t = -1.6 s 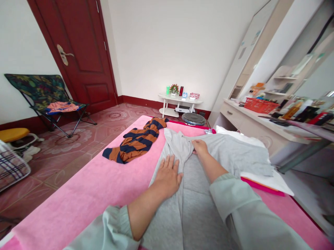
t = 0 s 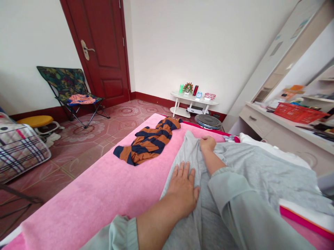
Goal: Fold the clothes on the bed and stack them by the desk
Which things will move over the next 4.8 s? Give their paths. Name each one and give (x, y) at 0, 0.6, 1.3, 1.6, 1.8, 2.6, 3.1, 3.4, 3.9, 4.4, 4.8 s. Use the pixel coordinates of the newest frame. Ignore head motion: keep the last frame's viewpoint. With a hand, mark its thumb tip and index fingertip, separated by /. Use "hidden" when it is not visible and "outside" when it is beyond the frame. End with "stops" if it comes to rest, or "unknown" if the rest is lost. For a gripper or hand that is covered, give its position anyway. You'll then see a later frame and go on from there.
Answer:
gray T-shirt: (208, 186) (206, 187) (215, 186) (216, 187) (217, 188) (218, 192) (225, 204) (225, 207) (227, 207) (228, 222) (226, 221)
right hand: (203, 140)/(201, 137) (190, 135)/(190, 135) (206, 143)/(208, 143) (211, 143)/(213, 142) (212, 146)/(215, 145) (213, 156)/(210, 150) (242, 173)/(236, 172) (301, 184)/(318, 182) (304, 165)/(310, 169) (283, 220)/(273, 196) outside

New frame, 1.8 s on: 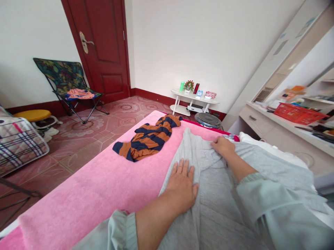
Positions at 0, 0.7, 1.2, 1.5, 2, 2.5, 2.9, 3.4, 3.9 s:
gray T-shirt: (215, 186) (217, 190) (224, 201) (222, 204) (225, 204) (225, 219) (224, 218) (222, 215) (225, 229)
right hand: (212, 144)/(215, 144) (213, 155)/(210, 149) (241, 172)/(235, 171) (299, 183)/(315, 182) (303, 166)/(308, 169) (280, 218)/(271, 195) outside outside outside

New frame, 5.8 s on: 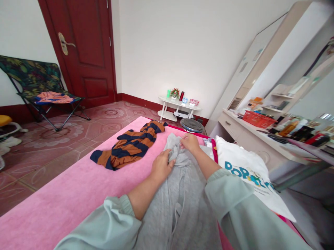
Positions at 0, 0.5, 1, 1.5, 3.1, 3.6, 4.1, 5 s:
gray T-shirt: (180, 193) (178, 194) (182, 197) (182, 197) hidden (184, 191) (189, 194) (182, 186)
left hand: (173, 161)/(172, 150) (165, 151)/(165, 147) (178, 162)/(182, 157) (179, 166)/(180, 170) unknown
right hand: (180, 141)/(180, 141) (179, 133)/(181, 133) (203, 151)/(204, 150) (186, 164)/(186, 155) unknown

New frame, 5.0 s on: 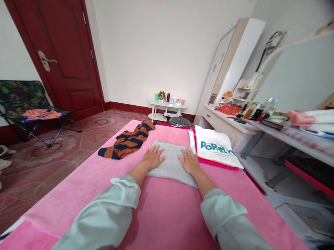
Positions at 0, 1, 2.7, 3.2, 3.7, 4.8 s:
gray T-shirt: (171, 162) hidden (146, 161) (168, 196) (180, 181) (209, 122)

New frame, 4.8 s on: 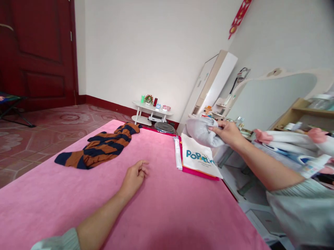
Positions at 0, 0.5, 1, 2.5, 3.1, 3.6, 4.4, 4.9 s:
gray T-shirt: (202, 132) (197, 148) hidden (200, 152) (202, 156) stops
orange and navy striped shirt: (102, 148) (102, 148) (102, 148) (102, 148) (102, 148) (106, 144) (140, 168) (142, 172)
left hand: (142, 173)/(149, 164) (142, 173)/(147, 159) (143, 173)/(147, 159) (143, 175)/(150, 172) (140, 179)/(149, 175) (116, 164)/(120, 152) (174, 209)/(176, 208) (130, 170)/(130, 167)
right hand: (208, 128)/(208, 129) (204, 150)/(202, 154) unknown

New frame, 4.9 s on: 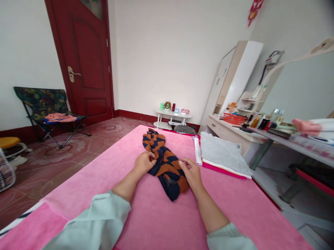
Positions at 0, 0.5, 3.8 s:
left hand: (155, 161)/(155, 159) (155, 154)/(154, 158) unknown
right hand: (180, 162)/(179, 160) (180, 163)/(179, 166) (174, 169)/(172, 159)

